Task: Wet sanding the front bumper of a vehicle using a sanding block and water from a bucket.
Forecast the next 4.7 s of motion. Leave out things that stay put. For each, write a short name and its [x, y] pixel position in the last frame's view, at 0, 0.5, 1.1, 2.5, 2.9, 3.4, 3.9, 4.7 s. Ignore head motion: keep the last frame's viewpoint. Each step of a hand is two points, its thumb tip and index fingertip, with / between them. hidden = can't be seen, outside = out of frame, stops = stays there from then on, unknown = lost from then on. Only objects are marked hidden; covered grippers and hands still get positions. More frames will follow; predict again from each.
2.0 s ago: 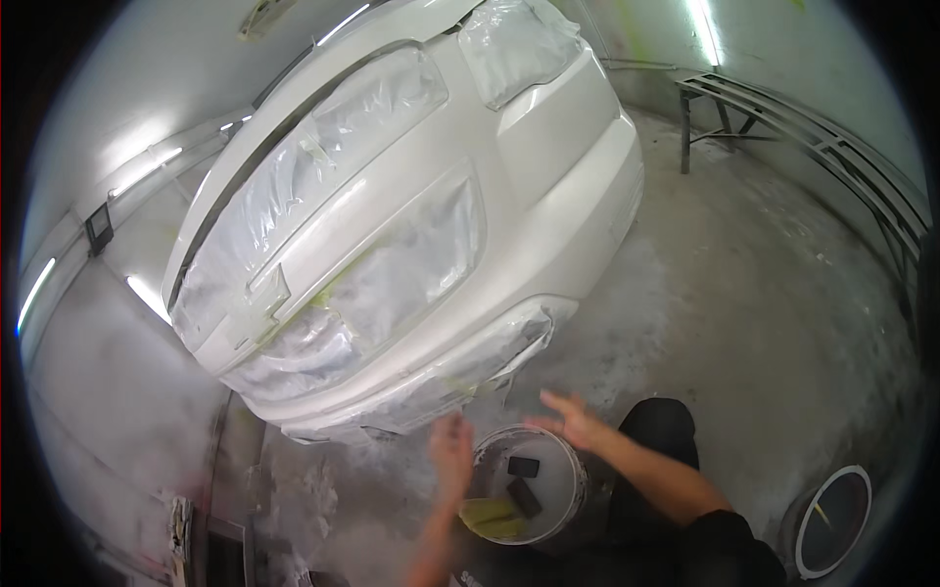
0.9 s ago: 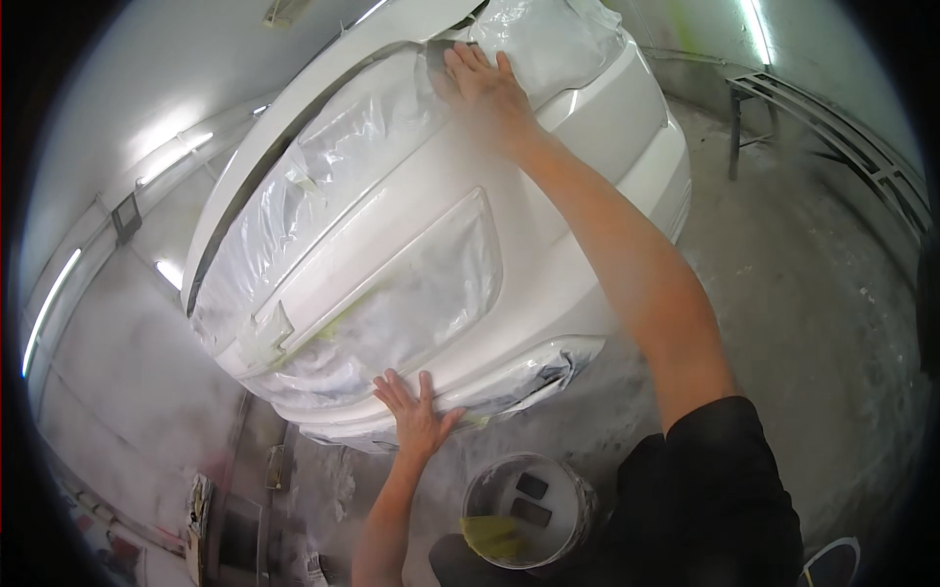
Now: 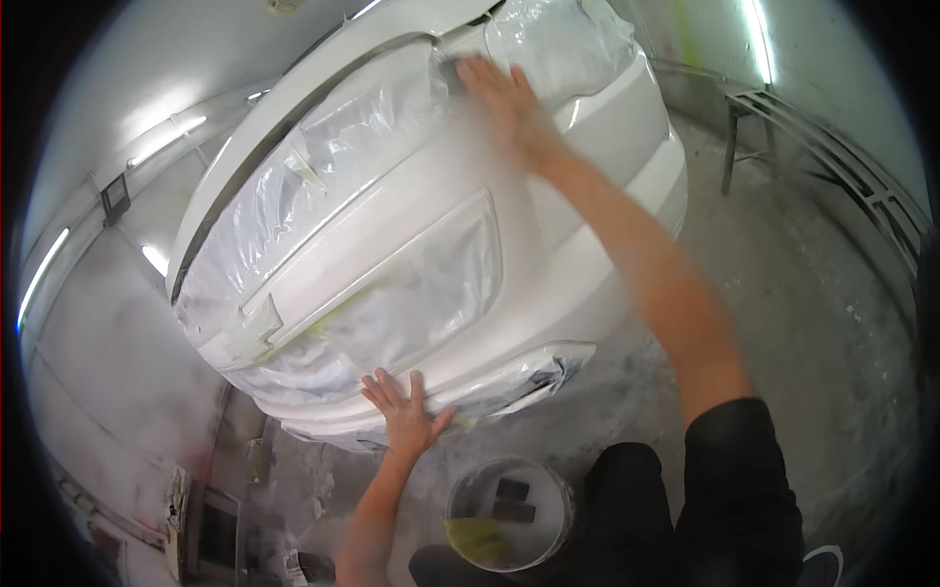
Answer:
dark gray sanding pad: [461, 78] [440, 76] [453, 74] [470, 149] [478, 158] [487, 174] [494, 142] [464, 164]
right hand: [470, 101]/[464, 62] [455, 109]/[444, 72] [463, 99]/[457, 66] [470, 175]/[475, 143] [476, 196]/[488, 152] [472, 205]/[492, 169] [484, 184]/[497, 149] [465, 195]/[473, 160]

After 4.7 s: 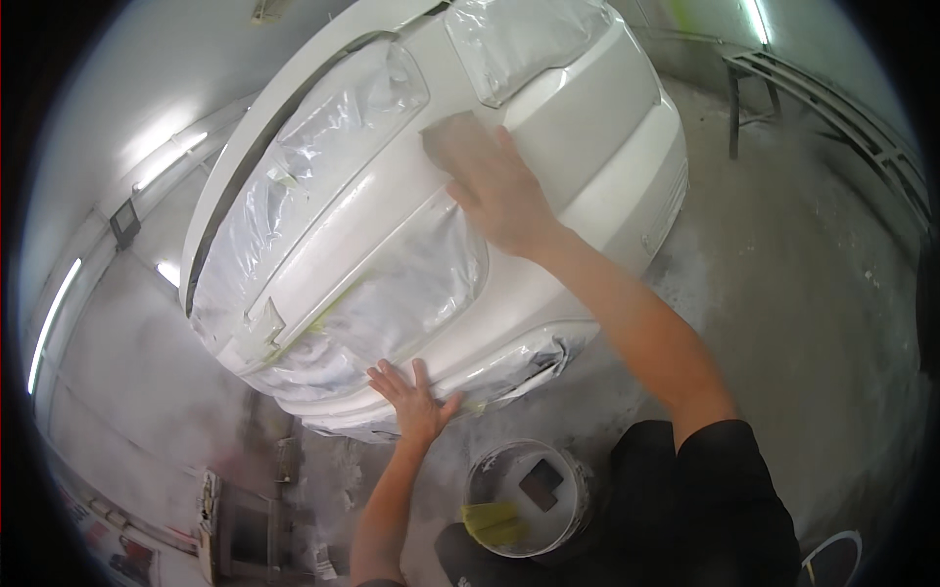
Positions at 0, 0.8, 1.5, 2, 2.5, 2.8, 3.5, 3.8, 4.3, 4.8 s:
dark gray sanding pad: [448, 141] [442, 85] [442, 79] [424, 41] [439, 105] [438, 78] [471, 59] [459, 48] [450, 63] [470, 88]
right hand: [452, 172]/[456, 136] [456, 111]/[454, 88] [459, 107]/[443, 69] [437, 61]/[432, 32] [455, 141]/[446, 103] [442, 114]/[442, 86] [460, 99]/[455, 59] [462, 82]/[442, 42] [450, 101]/[431, 62] [459, 129]/[458, 86]

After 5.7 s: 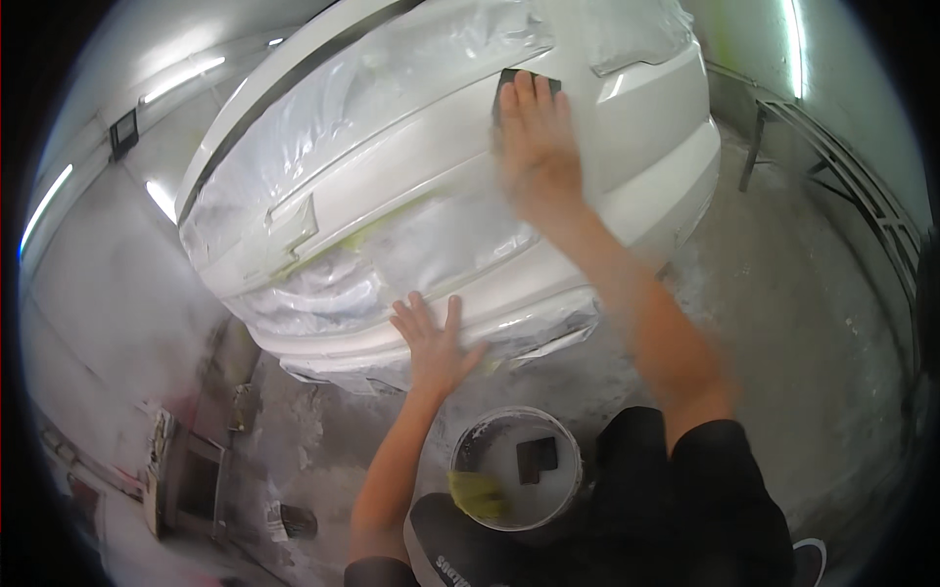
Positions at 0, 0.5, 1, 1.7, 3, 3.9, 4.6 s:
dark gray sanding pad: [527, 94] [435, 141] [386, 152] [362, 168] [428, 167] [542, 124] [359, 192]
right hand: [504, 136]/[511, 89] [436, 189]/[426, 145] [395, 199]/[371, 159] [372, 208]/[343, 178] [432, 215]/[418, 170] [532, 164]/[531, 118] [400, 223]/[360, 197]

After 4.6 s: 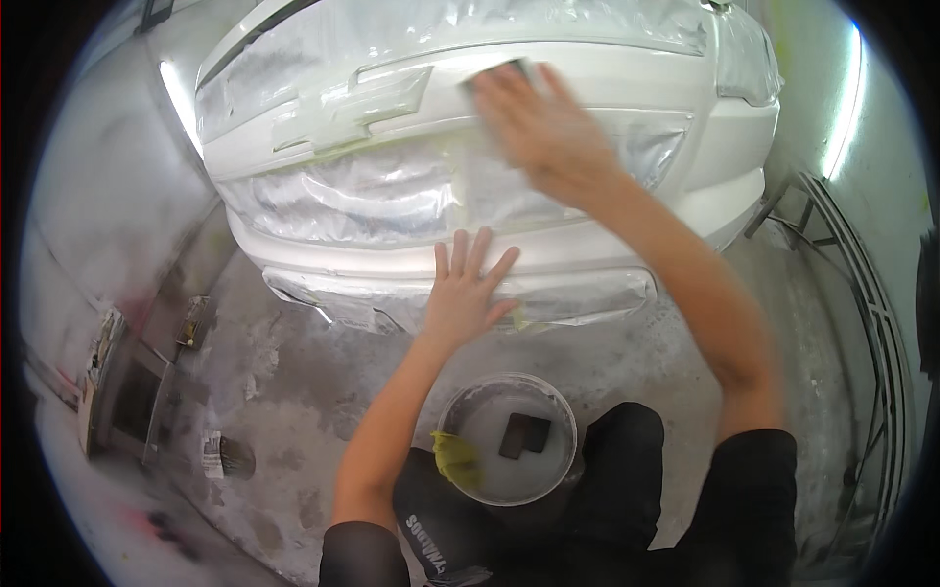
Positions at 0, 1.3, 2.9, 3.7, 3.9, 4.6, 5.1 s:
dark gray sanding pad: [499, 84] [517, 435] [671, 225] [707, 227] [648, 239] [698, 240] [698, 233]
left hand: [517, 303]/[518, 249] [512, 302]/[517, 252] [655, 273]/[678, 239] [697, 245]/[718, 225] [636, 276]/[666, 250] [668, 270]/[688, 255] [689, 265]/[707, 248]
right hand: [527, 135]/[499, 90] [518, 445]/[521, 443] [506, 418]/[506, 418] stops

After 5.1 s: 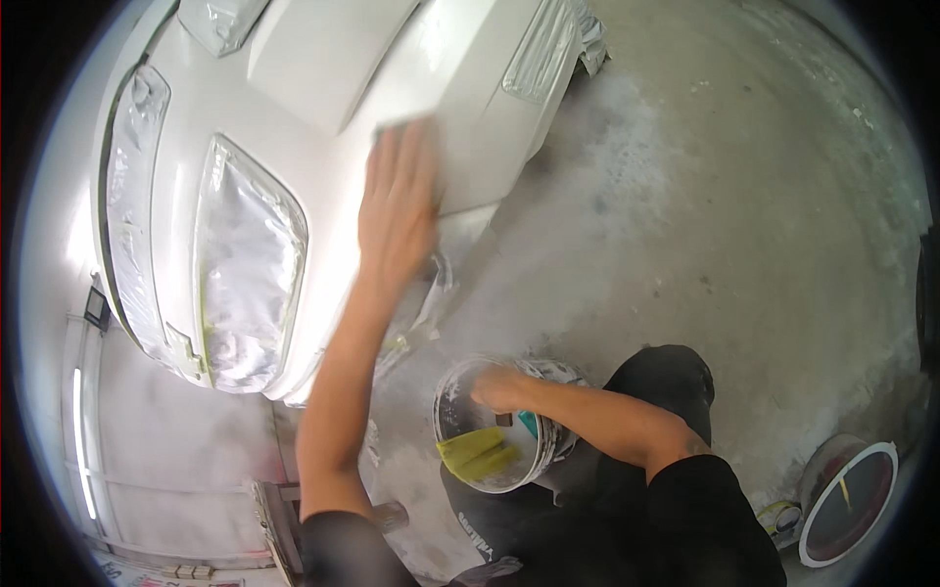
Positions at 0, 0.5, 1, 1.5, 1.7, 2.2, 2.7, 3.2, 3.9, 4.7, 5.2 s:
dark gray sanding pad: [405, 141] [386, 108] [391, 93] [393, 58] [438, 56] [440, 97] [418, 145] [428, 124] [469, 70] [461, 34] [453, 61]
left hand: [442, 174]/[439, 134] [441, 121]/[420, 87] [440, 106]/[420, 78] [428, 78]/[414, 40] [460, 93]/[453, 50] [462, 136]/[451, 92] [443, 182]/[448, 128] [460, 157]/[464, 118] [492, 119]/[489, 91] [495, 83]/[496, 50] [477, 113]/[478, 78]

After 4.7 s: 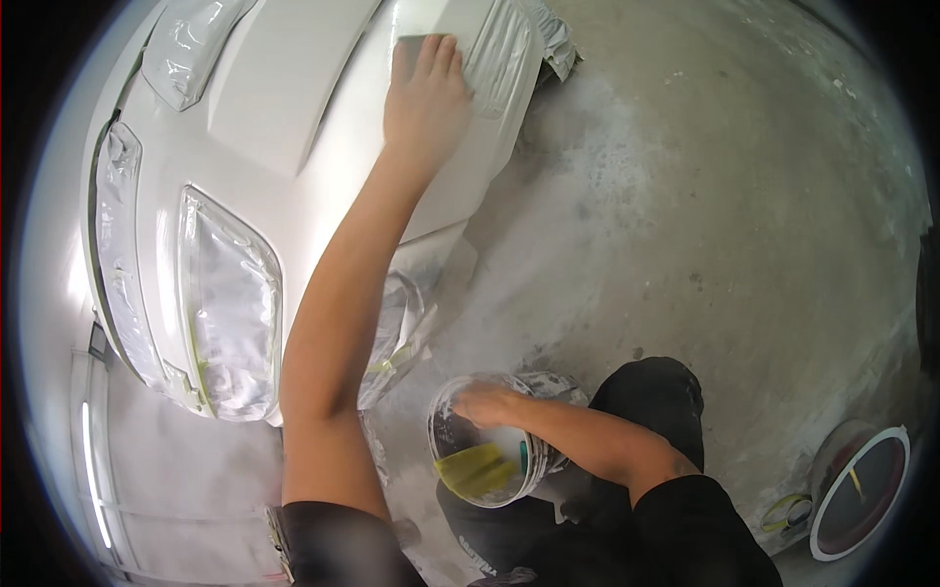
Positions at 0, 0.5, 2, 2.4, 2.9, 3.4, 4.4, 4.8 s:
dark gray sanding pad: [426, 56] [420, 83] [365, 106] [369, 131] [388, 95] [422, 65] [426, 91] [423, 74]
left hand: [464, 100]/[463, 67] [449, 132]/[447, 98] [417, 116]/[397, 85] [425, 140]/[412, 106] [432, 124]/[424, 85] [447, 113]/[454, 71] [442, 141]/[458, 103] [446, 123]/[451, 86]

